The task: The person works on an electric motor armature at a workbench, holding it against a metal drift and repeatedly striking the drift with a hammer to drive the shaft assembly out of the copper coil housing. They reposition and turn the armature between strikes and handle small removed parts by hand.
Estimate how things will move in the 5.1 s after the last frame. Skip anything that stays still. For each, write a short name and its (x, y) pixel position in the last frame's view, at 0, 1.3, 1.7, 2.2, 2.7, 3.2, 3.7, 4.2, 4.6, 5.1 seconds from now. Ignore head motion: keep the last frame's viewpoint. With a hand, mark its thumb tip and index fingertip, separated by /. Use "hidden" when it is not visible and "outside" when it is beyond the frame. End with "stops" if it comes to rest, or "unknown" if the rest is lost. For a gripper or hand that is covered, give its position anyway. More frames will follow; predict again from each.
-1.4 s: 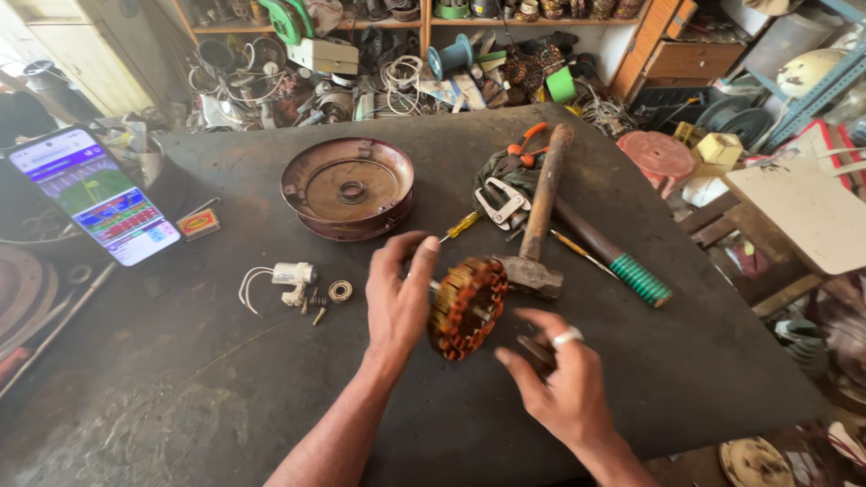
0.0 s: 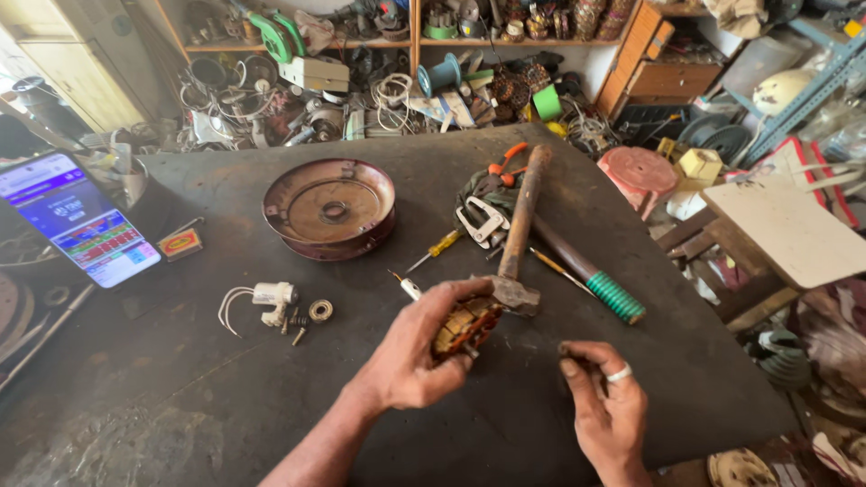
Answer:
copper-wound motor armature with shaft: (464, 326) (442, 358) (419, 387) (435, 411) (444, 414) (449, 414) (453, 415) (457, 421) (449, 432) (446, 452)
small hammer with green grip: (568, 254) (546, 230) (650, 311) (546, 486) outside outside outside outside outside outside
thin rusty metal drift: (568, 368) (502, 393) stops
left hand: (458, 364)/(481, 285) (455, 401)/(457, 298) (410, 448)/(431, 338) (440, 474)/(443, 361) (448, 474)/(446, 364) (451, 469)/(448, 365) (455, 467)/(454, 365) (459, 473)/(458, 373) (451, 478)/(455, 385) outside/(454, 427)
right hand: (570, 364)/(572, 347) (547, 242)/(547, 201) (641, 291)/(634, 257) outside/(575, 450) outside/(596, 466) outside/(617, 476) outside/(621, 482) outside/(591, 463) outside/(577, 474) outside

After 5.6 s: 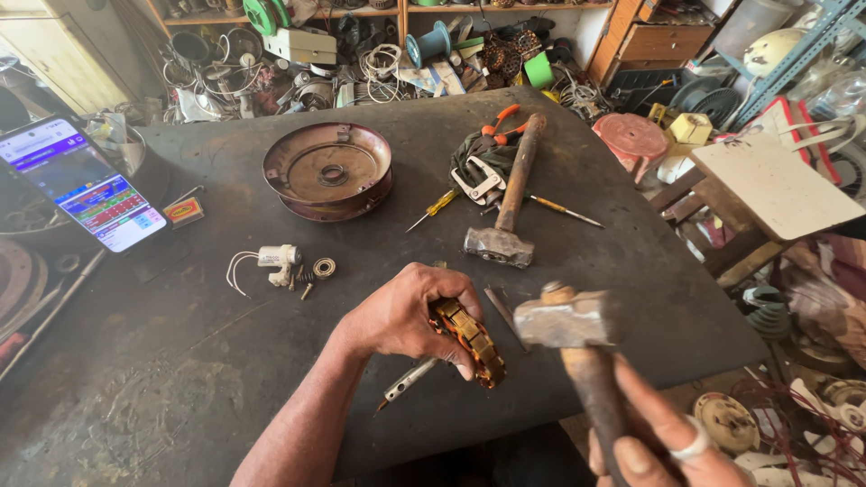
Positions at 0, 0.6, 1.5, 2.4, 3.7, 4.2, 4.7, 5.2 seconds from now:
copper-wound motor armature with shaft: (468, 341) (461, 342) (468, 351) (495, 361) (492, 354) (479, 358) (448, 310) (466, 304)
small hammer with green grip: (591, 379) (545, 397) (582, 384) (590, 387) (577, 387) (619, 352) (636, 331) (574, 347)
left hand: (472, 377)/(472, 325) (470, 379)/(472, 329) (467, 379)/(488, 310) (498, 388)/(502, 347) (504, 377)/(500, 336) (467, 370)/(479, 307) (451, 326)/(456, 292) (464, 324)/(475, 291)
right hand: (622, 460)/(615, 381) (582, 455)/(581, 392) (611, 456)/(601, 379) (640, 452)/(622, 382) (629, 430)/(617, 369) (644, 385)/(632, 328) (639, 346)/(647, 304) (586, 406)/(592, 341)

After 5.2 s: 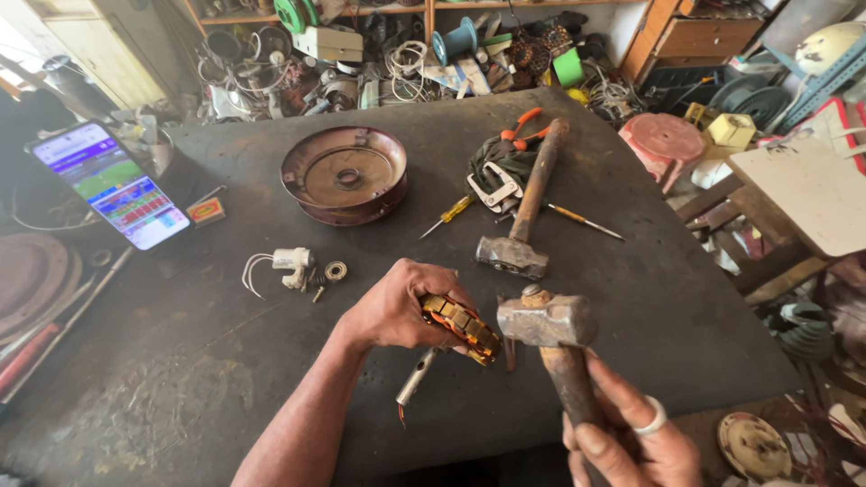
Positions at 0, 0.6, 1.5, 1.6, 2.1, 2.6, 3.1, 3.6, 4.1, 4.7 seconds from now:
copper-wound motor armature with shaft: (460, 329) (455, 332) (457, 354) (459, 353) (458, 346) (457, 336) (471, 341) (478, 351) (479, 363) (476, 374)
small hammer with green grip: (571, 379) (548, 394) (538, 397) (546, 396) (582, 411) (551, 404) (569, 400) (610, 410) (575, 420) (569, 438)
left hand: (457, 350)/(470, 316) (458, 350)/(470, 321) (461, 371)/(468, 339) (460, 372)/(467, 337) (455, 364)/(468, 331) (460, 356)/(471, 321) (468, 357)/(476, 307) (467, 367)/(474, 332) (472, 379)/(482, 348) (469, 392)/(483, 359)
right hand: (580, 442)/(590, 375) (562, 453)/(566, 385) (565, 455)/(559, 380) (564, 462)/(563, 384) (584, 468)/(595, 398) (568, 443)/(559, 369) (587, 448)/(584, 376) (613, 477)/(623, 399) (599, 486)/(593, 408) outside/(611, 425)

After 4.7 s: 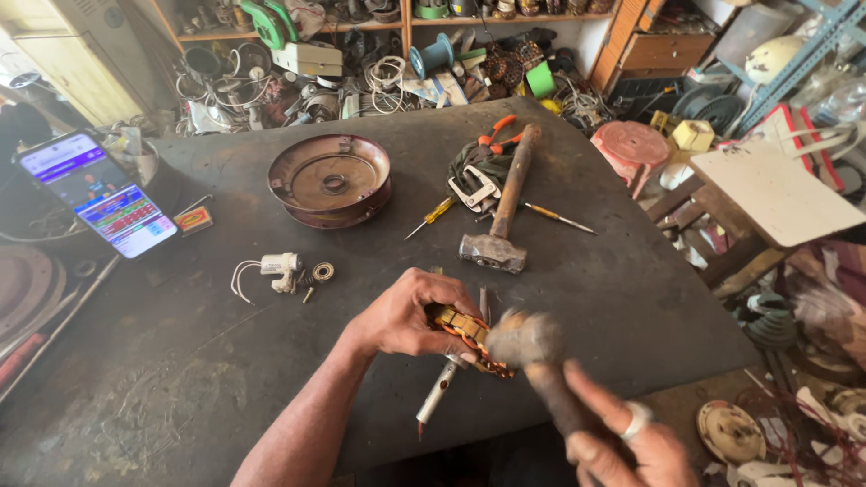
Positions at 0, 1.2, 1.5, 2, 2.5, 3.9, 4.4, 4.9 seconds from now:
copper-wound motor armature with shaft: (470, 338) (443, 329) (457, 325) (479, 317) (491, 313) (507, 309) (510, 307) (491, 308)
small hammer with green grip: (555, 392) (535, 370) (596, 341) (591, 308) (596, 302) (597, 309) (595, 306) (606, 307)
left hand: (464, 354)/(475, 325) (451, 354)/(463, 316) (462, 342)/(468, 297) (476, 317)/(479, 299) (487, 317)/(479, 299) (498, 313)/(493, 291) (496, 308)/(496, 292) (492, 317)/(478, 272)
right hand: (588, 446)/(591, 376) (555, 419)/(550, 357) (594, 375)/(605, 321) (592, 331)/(592, 294) (596, 328)/(602, 290) (594, 328)/(610, 295) (596, 327)/(612, 292) (605, 331)/(618, 293)

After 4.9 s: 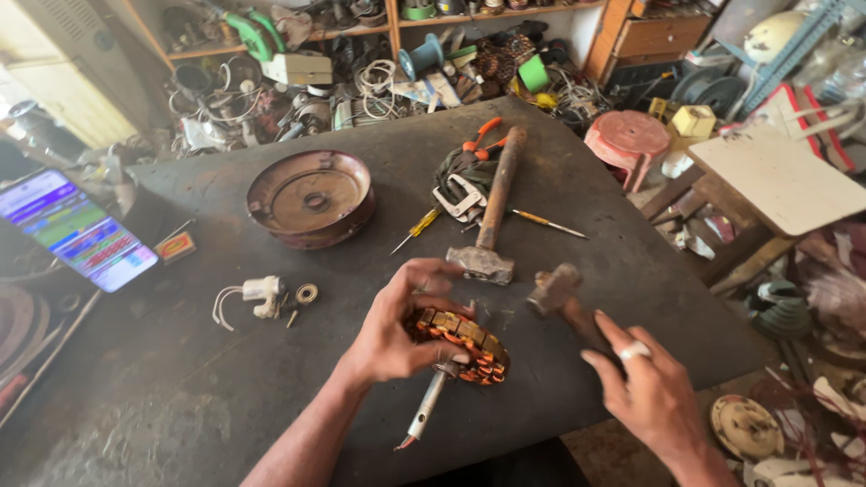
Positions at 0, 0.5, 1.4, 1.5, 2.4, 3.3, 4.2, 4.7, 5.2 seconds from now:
copper-wound motor armature with shaft: (459, 345) (467, 366) (458, 366) (459, 367) (452, 378) (457, 372) (458, 375) (435, 383) (418, 338)
small hammer with green grip: (587, 330) (593, 415) (602, 400) (603, 401) (535, 420) (556, 413) (534, 389) (596, 349) (598, 342)
left hand: (460, 355)/(444, 307) (469, 390)/(473, 348) (459, 392)/(459, 351) (458, 392)/(460, 352) (455, 405)/(462, 364) (460, 395)/(465, 355) (461, 401)/(455, 363) (427, 404)/(435, 350) (423, 364)/(427, 298)
right hand: (588, 355)/(599, 314) (617, 476)/(625, 400) (625, 452)/(621, 376) (606, 453)/(605, 381) (561, 466)/(549, 393) (591, 462)/(588, 405) (579, 428)/(569, 360) (607, 369)/(609, 312) (606, 366)/(613, 317)

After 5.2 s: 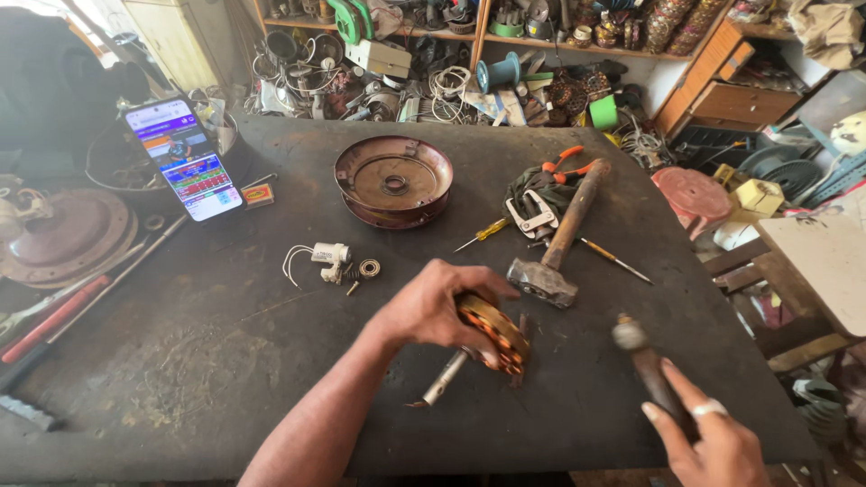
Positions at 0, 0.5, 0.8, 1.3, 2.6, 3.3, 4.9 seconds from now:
copper-wound motor armature with shaft: (491, 334) (510, 347) (512, 352) (521, 359) (475, 314) (475, 315) (478, 330)
small hammer with green grip: (659, 386) (600, 412) (612, 415) (624, 422) (642, 352) (680, 336) (680, 336)
thin rusty metal drift: (522, 338) (522, 338) (522, 338) (522, 338) (522, 338) (522, 338) (590, 321)
left hand: (492, 360)/(507, 298) (505, 362)/(513, 328) (508, 368)/(519, 334) (519, 378)/(530, 347) (463, 311)/(494, 270) (490, 281)/(477, 269) unknown
right hand: (655, 413)/(674, 365) (620, 477)/(631, 405) (629, 478)/(637, 406) (629, 485)/(638, 413) (635, 418)/(636, 382) (561, 380)/(540, 363) (607, 364)/(613, 341)

